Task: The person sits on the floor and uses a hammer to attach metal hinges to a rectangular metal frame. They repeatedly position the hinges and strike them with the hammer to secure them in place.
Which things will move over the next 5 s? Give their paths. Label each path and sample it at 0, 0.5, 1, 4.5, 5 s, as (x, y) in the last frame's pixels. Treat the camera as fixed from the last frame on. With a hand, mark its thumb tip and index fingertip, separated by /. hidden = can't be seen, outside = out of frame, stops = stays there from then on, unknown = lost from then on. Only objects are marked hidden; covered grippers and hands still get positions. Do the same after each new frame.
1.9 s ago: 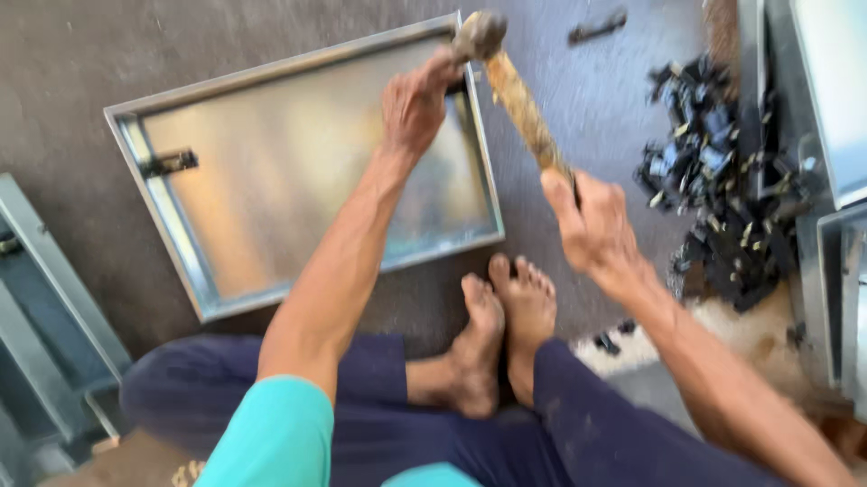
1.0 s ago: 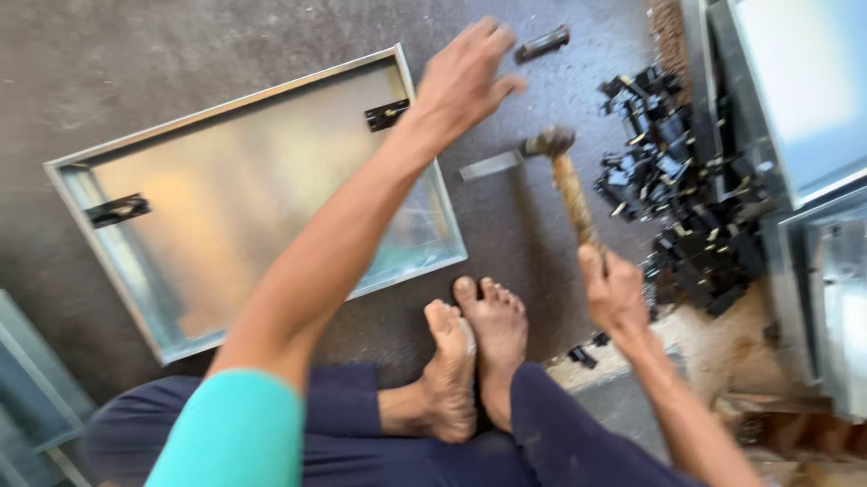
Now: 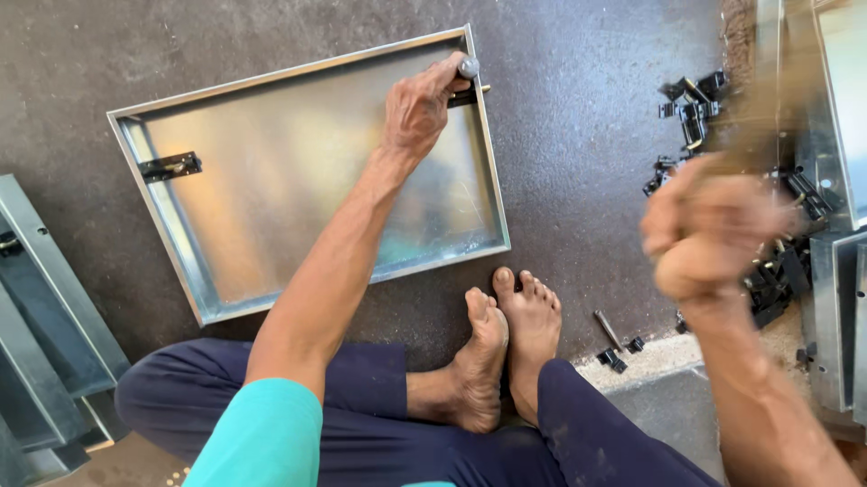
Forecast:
wooden-handled hammer: (752, 115) (839, 145) (587, 243) (504, 142) (506, 149)
rectangular metal frame tray: (312, 176) (312, 176) (312, 176) (357, 184) hidden
thick cylindrical metal punch: (466, 69) (470, 67) (525, 169) stops
left hand: (458, 76)/(465, 56) (458, 70)/(465, 54) (454, 114)/(442, 89) (449, 84)/(420, 60) unknown
right hand: (663, 198)/(641, 223) (647, 171)/(615, 188) (618, 290)/(623, 291) (542, 214)/(550, 236) (540, 210)/(554, 239)

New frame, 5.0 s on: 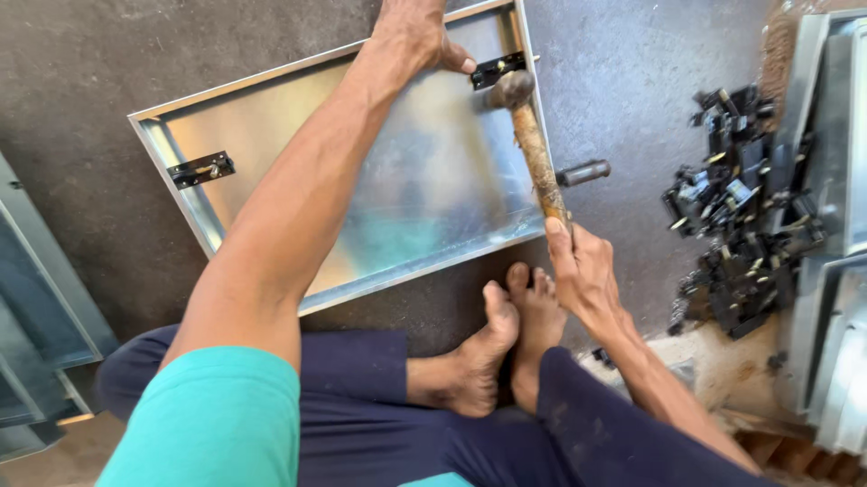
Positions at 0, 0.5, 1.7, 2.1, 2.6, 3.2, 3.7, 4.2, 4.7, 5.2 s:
wooden-handled hammer: (535, 156) (589, 127) (577, 171) stops
rectangular metal frame tray: hidden hidden (324, 192) outside outside hidden hidden hidden hidden hidden
rectangular metal frame tray: hidden hidden hidden hidden hidden outside (780, 163) (283, 179) (276, 179) (276, 179)
black metal hinge: hidden hidden hidden hidden hidden hidden hidden hidden (573, 266) (367, 191)
right hand: (558, 221)/(564, 249) (586, 228)/(586, 248) (464, 279)/(459, 257) (236, 271)/(212, 240) (172, 329)/(159, 321) (677, 45)/(715, 16) (658, 173)/(667, 160) (714, 258)/(732, 240) (678, 264)/(681, 248) (654, 291)/(660, 289)

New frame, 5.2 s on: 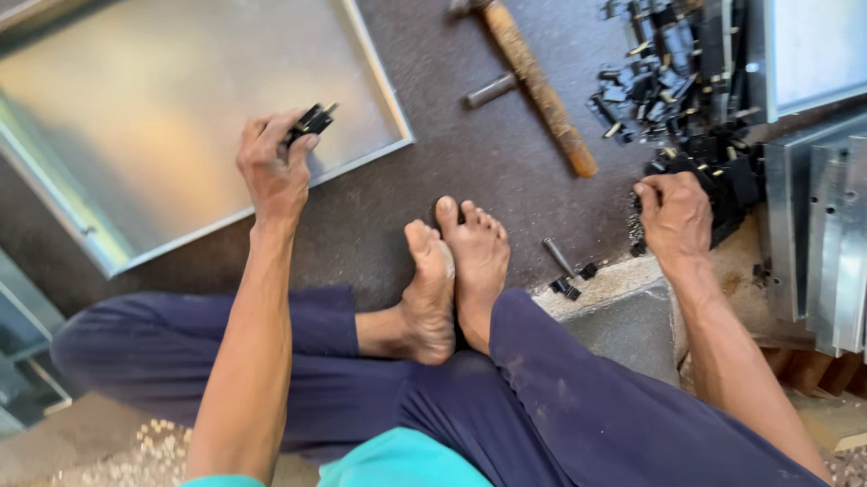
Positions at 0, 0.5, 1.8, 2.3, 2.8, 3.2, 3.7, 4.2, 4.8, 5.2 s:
wooden-handled hammer: (532, 78) (532, 78) (532, 78) (487, 124) (451, 109) (647, 80) (657, 125) (548, 103) (479, 106) (570, 199)
thick cylindrical metal punch: (490, 91) (490, 91) (490, 91) (490, 91) (490, 91) (490, 91) (490, 91) (490, 91) (490, 91) (447, 71)
thin metal punch: (558, 257) (558, 257) (558, 257) (558, 257) (558, 257) (558, 257) (579, 171) (401, 40) (489, 168) (532, 231)
black metal hinge: (309, 124) (350, 104) (379, 62) (376, 79) (366, 80) (386, 69) stops
left hand: (306, 138)/(294, 116) (350, 113)/(351, 102) (390, 93)/(378, 76) (394, 88)/(381, 91) (390, 84)/(379, 91) (534, 132)/(550, 123) (534, 190)/(550, 167) (408, 51)/(412, 28) (408, 62)/(412, 41) (515, 104)/(513, 81)
right hand: (637, 187)/(643, 184) (556, 122)/(558, 117) (510, 77)/(529, 56) (507, 171)/(507, 177) (469, 147)/(487, 168) (633, 153)/(617, 183) (652, 189)/(637, 216) (572, 170)/(563, 198) (521, 161)/(536, 181) (578, 242)/(580, 271)

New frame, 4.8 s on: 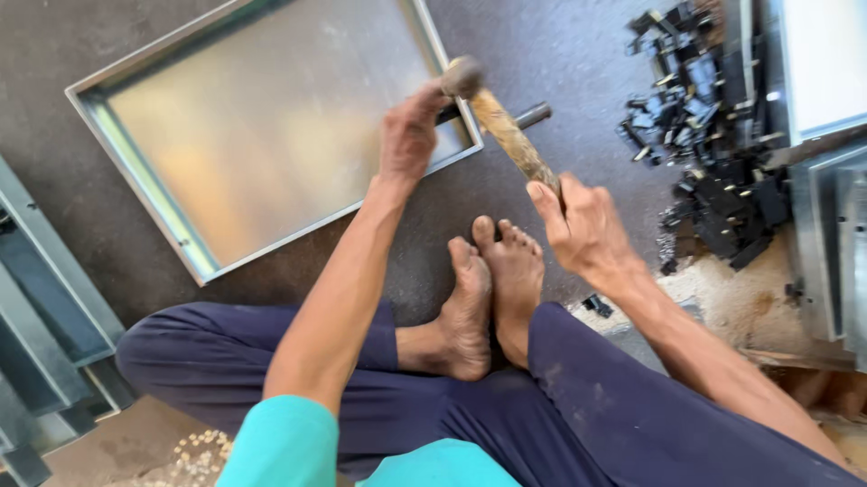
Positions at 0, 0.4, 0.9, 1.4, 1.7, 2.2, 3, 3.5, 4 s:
wooden-handled hammer: (508, 135) (591, 221) (549, 180) (495, 136) (765, 199) (566, 224) (582, 217) (582, 217) (564, 193)
rectangular metal frame tray: (274, 124) (274, 124) (274, 124) (274, 124) (274, 124) (274, 124) (274, 124) (239, 129) (265, 137)
thick cylindrical metal punch: (530, 116) (486, 102) (427, 82) (436, 81) (434, 78) hidden hidden hidden hidden
thin metal punch: (514, 192) (554, 252) (648, 254) stops
black metal hinge: (447, 112) (447, 112) (447, 112) (447, 112) (447, 112) (425, 108) (410, 99) (424, 46) (424, 72)
left hand: (436, 94)/(441, 76) (536, 132)/(534, 111) (428, 89)/(432, 64) (437, 80)/(439, 59) (435, 88)/(434, 69) (425, 111)/(415, 109) (431, 165)/(394, 104) (384, 142)/(358, 139) (404, 164)/(387, 155)
right hand: (547, 186)/(560, 205) (599, 263)/(600, 292) (567, 231)/(564, 239) (546, 184)/(554, 209) (600, 187)/(573, 190) (590, 260)/(595, 263) (641, 196)/(645, 197) (485, 152)/(481, 144) (556, 210)/(576, 188)

